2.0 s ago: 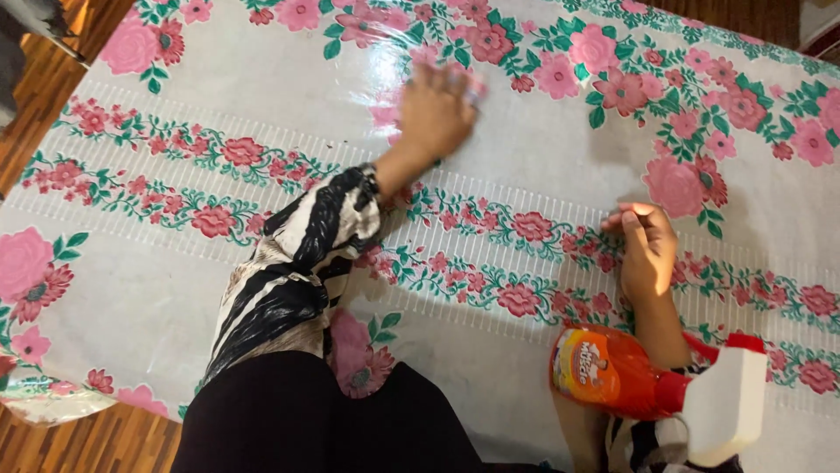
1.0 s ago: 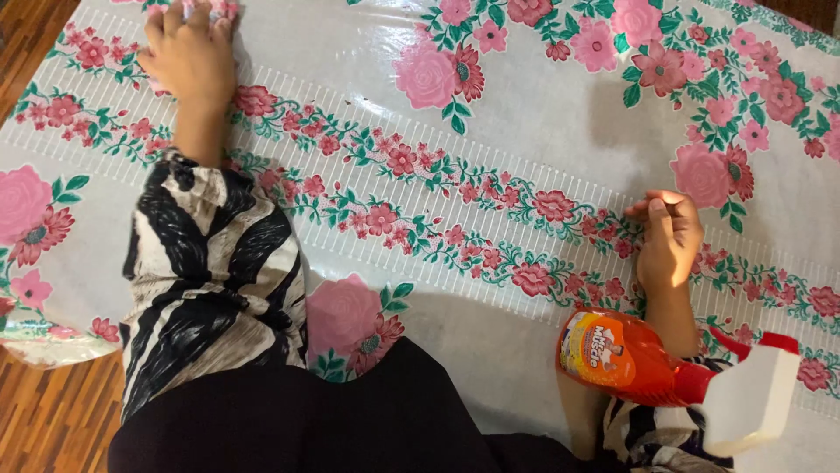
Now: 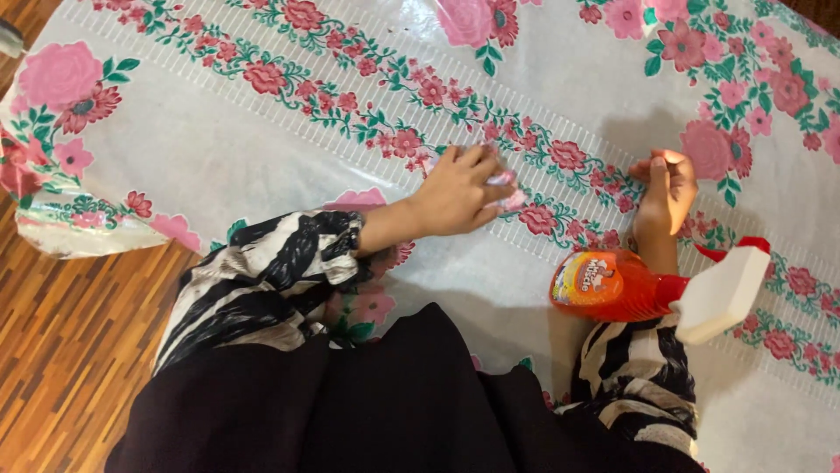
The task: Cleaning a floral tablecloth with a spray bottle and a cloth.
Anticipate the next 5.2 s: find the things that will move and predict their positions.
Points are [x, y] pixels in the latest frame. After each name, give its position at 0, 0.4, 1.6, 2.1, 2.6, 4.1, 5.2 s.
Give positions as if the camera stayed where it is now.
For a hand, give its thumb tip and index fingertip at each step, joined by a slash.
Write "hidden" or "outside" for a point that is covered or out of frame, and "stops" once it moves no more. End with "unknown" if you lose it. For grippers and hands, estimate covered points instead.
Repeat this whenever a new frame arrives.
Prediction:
small pink cloth: [488, 188] [307, 64] [429, 269] [343, 235] [259, 201] [577, 70] outside
left hand: [496, 201]/[508, 178] [331, 75]/[323, 60] [438, 289]/[443, 262] [186, 159]/[174, 148] [268, 211]/[260, 194] [586, 81]/[602, 57] outside
right hand: [661, 159]/[656, 154] [656, 159]/[651, 154] [651, 151]/[649, 148] [647, 149]/[644, 144] [647, 143]/[642, 143] [634, 157]/[630, 152] [629, 184]/[626, 175]

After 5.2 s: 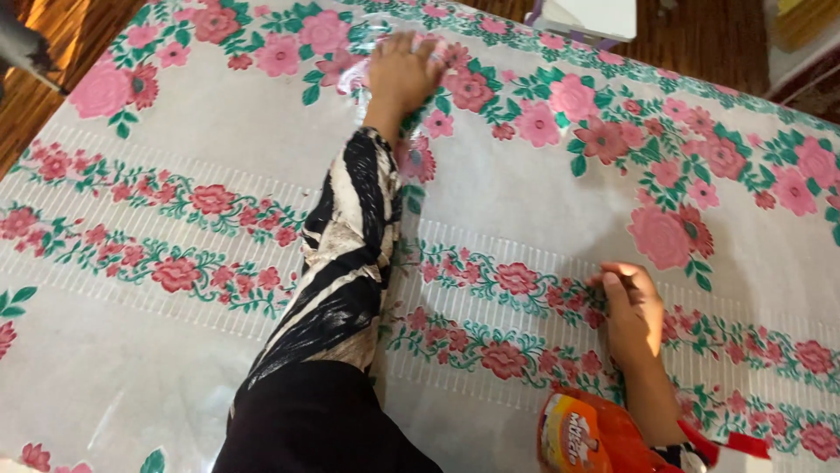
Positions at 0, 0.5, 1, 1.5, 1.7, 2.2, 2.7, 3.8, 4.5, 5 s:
small pink cloth: [423, 55] [248, 51] [280, 77] [411, 129] [435, 169] [270, 127] [215, 156] [317, 184] [277, 200] [442, 331]
left hand: [439, 62]/[433, 40] [275, 44]/[255, 27] [304, 69]/[279, 53] [430, 135]/[415, 111] [449, 180]/[449, 147] [293, 129]/[271, 120] [239, 151]/[210, 137] [326, 192]/[314, 174] [288, 198]/[282, 191] [450, 342]/[443, 312]
right hand: [608, 278]/[603, 268] [613, 276]/[608, 266] [617, 270]/[613, 262] [619, 270]/[615, 260] [622, 269]/[617, 259] [628, 265]/[623, 257] [624, 261]/[620, 253] stops

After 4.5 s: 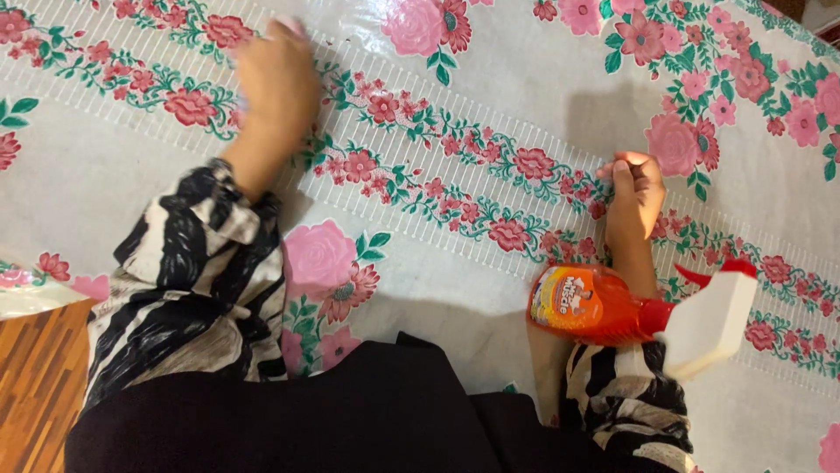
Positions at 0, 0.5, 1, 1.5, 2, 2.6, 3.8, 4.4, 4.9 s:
small pink cloth: [278, 42] [435, 200] [227, 70] [152, 93] [399, 243] [237, 193] [326, 246] [209, 163] [211, 163]
left hand: [290, 42]/[283, 33] [441, 210]/[439, 181] [237, 91]/[219, 76] [157, 105]/[145, 102] [404, 246]/[397, 232] [247, 193]/[230, 183] [339, 254]/[316, 234] [213, 159]/[198, 155] [219, 179]/[207, 160]

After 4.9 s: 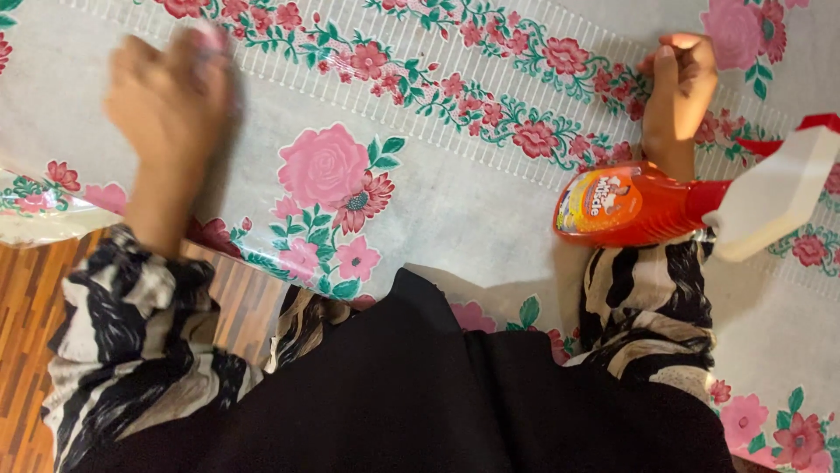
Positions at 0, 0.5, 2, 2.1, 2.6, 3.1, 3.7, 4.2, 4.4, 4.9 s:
small pink cloth: [201, 50] [437, 208] hidden outside outside outside outside outside outside outside
left hand: [212, 71]/[197, 46] [433, 227]/[453, 196] unknown
right hand: [665, 49]/[665, 42] [663, 53]/[662, 48] [648, 67]/[650, 54] [646, 71]/[648, 58] [653, 87]/[654, 76] [651, 87]/[653, 76] [656, 83]/[658, 72] stops

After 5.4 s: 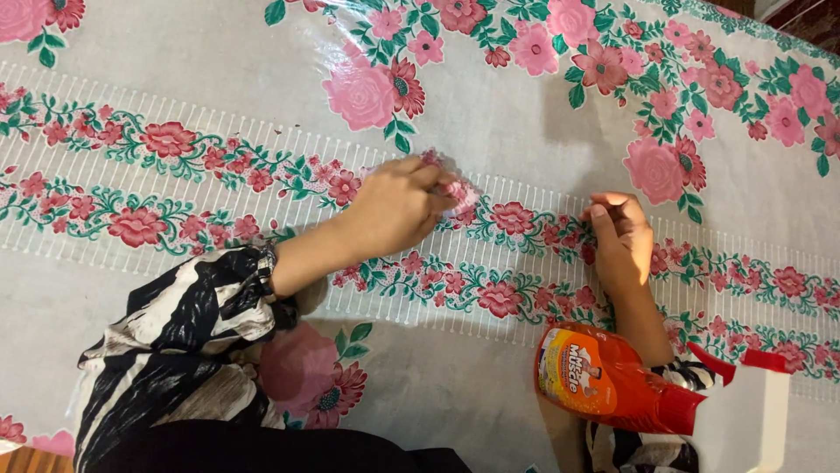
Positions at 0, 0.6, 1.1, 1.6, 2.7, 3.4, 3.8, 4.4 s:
small pink cloth: [449, 189] [240, 47] [224, 57] [443, 224] [204, 125] [369, 255] [83, 192] [340, 314]
left hand: [432, 214]/[448, 203] [249, 61]/[235, 57] [235, 69]/[212, 53] [439, 246]/[443, 219] [227, 144]/[205, 125] [386, 302]/[388, 252] [134, 223]/[92, 190] [379, 344]/[355, 308]
right hand: [595, 210]/[593, 199] [595, 209]/[593, 199] [595, 206]/[594, 195] [600, 195]/[599, 187] [595, 192]/[594, 183] [590, 185]/[590, 176] [590, 182]/[590, 173] [594, 175]/[594, 167]

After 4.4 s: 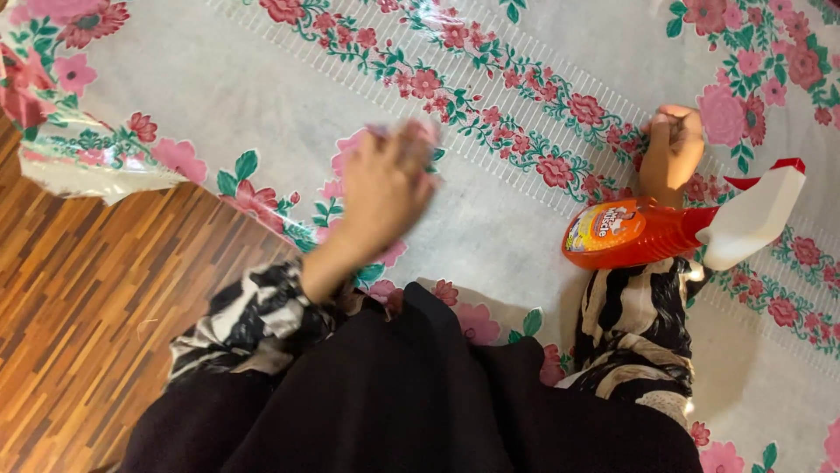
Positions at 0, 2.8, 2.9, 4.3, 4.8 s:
small pink cloth: [409, 139] hidden hidden outside [545, 67]
right hand: [660, 116]/[662, 108] [630, 136]/[634, 125] stops

